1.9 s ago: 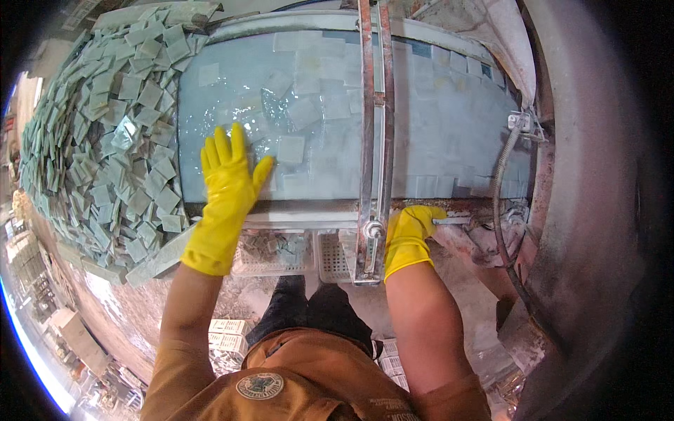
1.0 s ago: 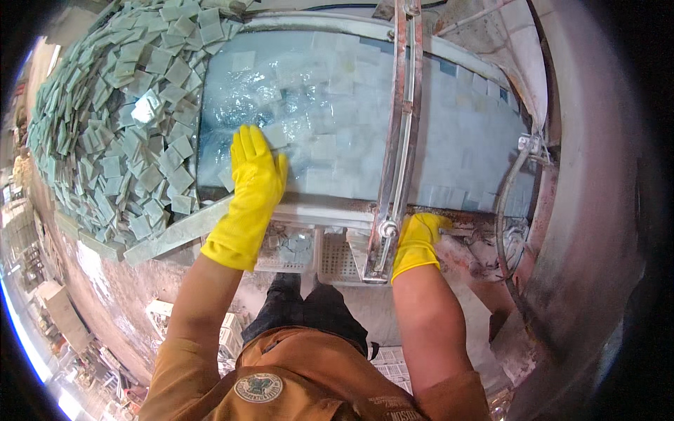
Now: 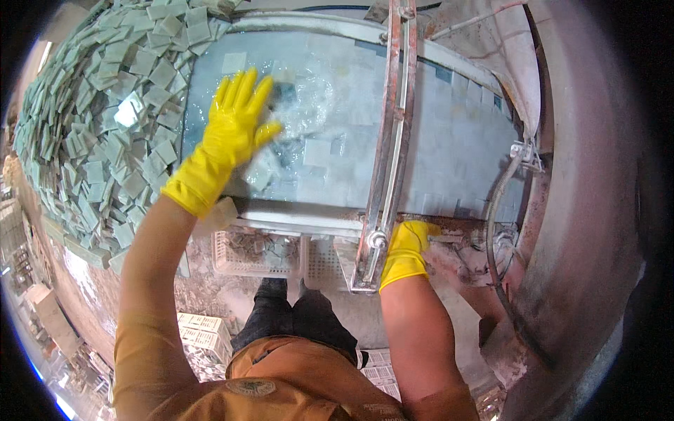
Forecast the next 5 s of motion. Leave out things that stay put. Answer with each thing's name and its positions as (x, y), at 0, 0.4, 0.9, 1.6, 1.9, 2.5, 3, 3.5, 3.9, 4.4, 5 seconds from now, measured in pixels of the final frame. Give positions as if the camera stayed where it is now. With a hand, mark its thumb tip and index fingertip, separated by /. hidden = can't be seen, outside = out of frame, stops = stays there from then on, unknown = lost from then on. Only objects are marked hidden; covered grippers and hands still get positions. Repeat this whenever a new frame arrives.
pale green square tile: (234, 63) (262, 83) hidden hidden hidden hidden hidden hidden hidden hidden hidden
pale green square tile: hidden hidden (238, 148) (276, 145) (286, 111) stops
left hand: (277, 126)/(268, 80) (318, 119)/(296, 77) (332, 184)/(321, 140) (266, 155)/(277, 130) (271, 174)/(270, 136) (307, 191)/(286, 161) (267, 126)/(252, 103) (221, 183)/(210, 156) (276, 171)/(260, 159) (209, 114)/(177, 86) (236, 129)/(220, 90)
right hand: (392, 255)/(406, 242) (394, 243)/(406, 238) (401, 232)/(417, 229) (437, 218)/(429, 220) (440, 229)/(428, 229) (442, 233)/(426, 234) (447, 228)/(429, 229) (406, 237)/(422, 231) (410, 234)/(424, 232) (444, 223)/(432, 231) (438, 228)/(436, 236)

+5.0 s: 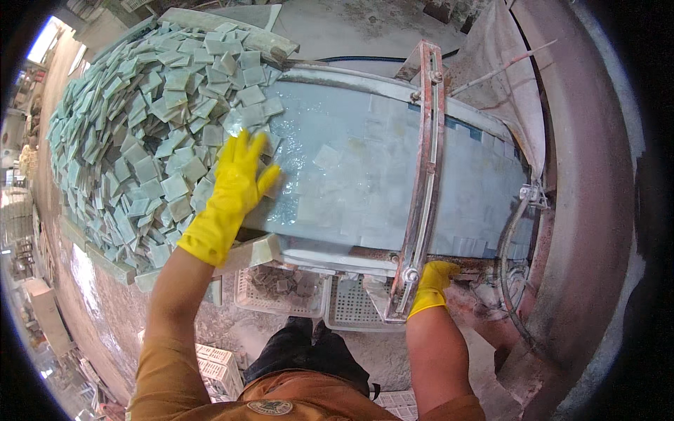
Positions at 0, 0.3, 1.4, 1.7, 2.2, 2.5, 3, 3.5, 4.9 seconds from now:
left hand: (274, 172)/(261, 134) (287, 133)/(257, 102) (289, 105)/(281, 66) (345, 131)/(343, 96) (357, 143)/(361, 108) (349, 120)/(340, 84) (343, 141)/(347, 106) (356, 136)/(356, 97) (327, 112)/(331, 89)
right hand: (452, 267)/(450, 274) (450, 262)/(449, 271) (412, 272)/(431, 274) (413, 274)/(431, 273) (409, 281)/(423, 282) (439, 271)/(432, 279) (395, 285)/(406, 286) (447, 277)/(436, 283) (410, 284)/(424, 280)

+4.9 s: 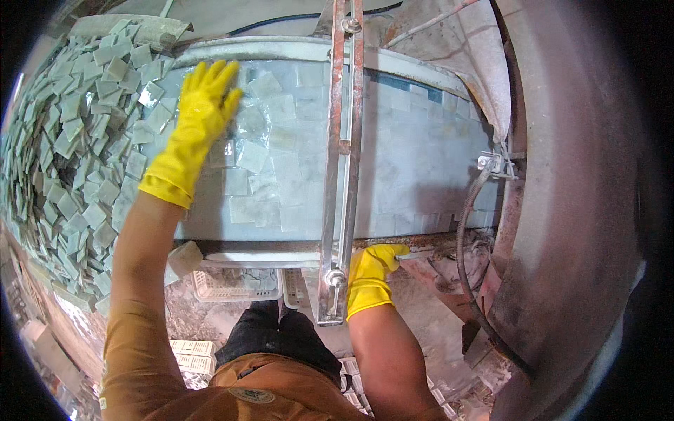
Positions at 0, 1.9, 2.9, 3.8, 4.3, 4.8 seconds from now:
left hand: (234, 91)/(234, 64) (223, 112)/(206, 75) (242, 134)/(214, 97) (242, 228)/(218, 197) (201, 203)/(200, 177) (190, 207)/(163, 173)
right hand: (361, 258)/(377, 252) (359, 265)/(372, 259) (381, 246)/(394, 236) (359, 251)/(375, 242) (365, 251)/(375, 243) (355, 264)/(374, 252)

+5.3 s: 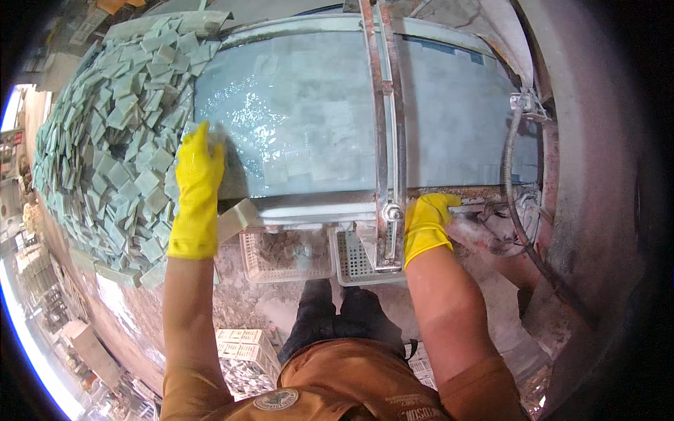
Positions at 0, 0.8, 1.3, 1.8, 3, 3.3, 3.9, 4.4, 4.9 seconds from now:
left hand: (218, 145)/(209, 124) (237, 111)/(222, 87) (249, 122)/(230, 87) (307, 127)/(282, 87) (222, 131)/(213, 103) (209, 82)/(193, 61) (224, 60)/(208, 41) (274, 125)/(266, 91) (264, 135)/(256, 99)

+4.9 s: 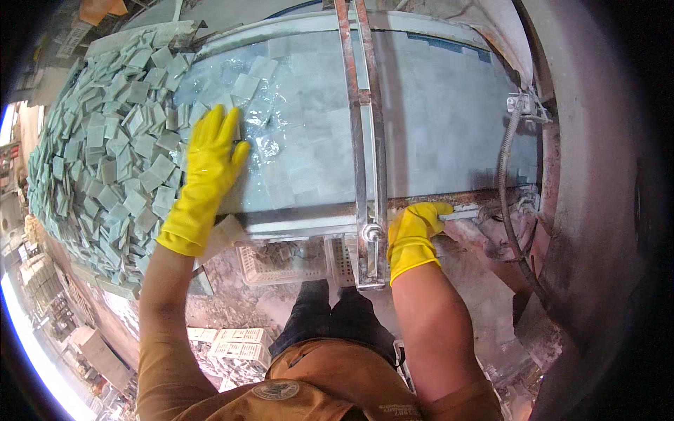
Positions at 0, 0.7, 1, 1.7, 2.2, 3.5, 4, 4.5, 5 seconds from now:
left hand: (246, 146)/(235, 109) (237, 89)/(213, 63) (266, 124)/(243, 87) (263, 81)/(236, 57) (254, 73)/(228, 57) (250, 82)/(229, 52) (304, 71)/(277, 39) (261, 83)/(252, 65) (298, 141)/(284, 99)
right hand: (405, 229)/(417, 222) (440, 199)/(425, 205) (403, 220)/(423, 214) (408, 229)/(421, 220) (407, 224)/(421, 217) (406, 228)/(420, 221) (447, 201)/(447, 215) (430, 200)/(430, 213) (409, 223)/(424, 214)

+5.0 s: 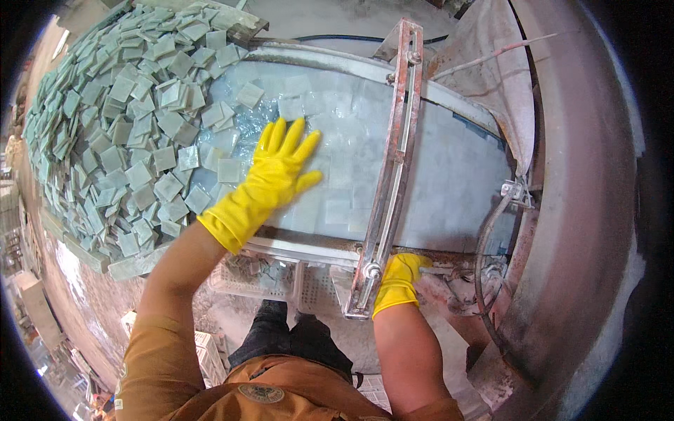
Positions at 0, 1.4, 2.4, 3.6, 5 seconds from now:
left hand: (312, 171)/(313, 130) (316, 172)/(308, 130) (312, 158)/(297, 116) (254, 130)/(240, 96) (295, 103)/(277, 72)
right hand: (382, 267)/(397, 262) (414, 248)/(395, 254) (411, 253)/(406, 265) (418, 254)/(404, 260) (418, 247)/(410, 252)

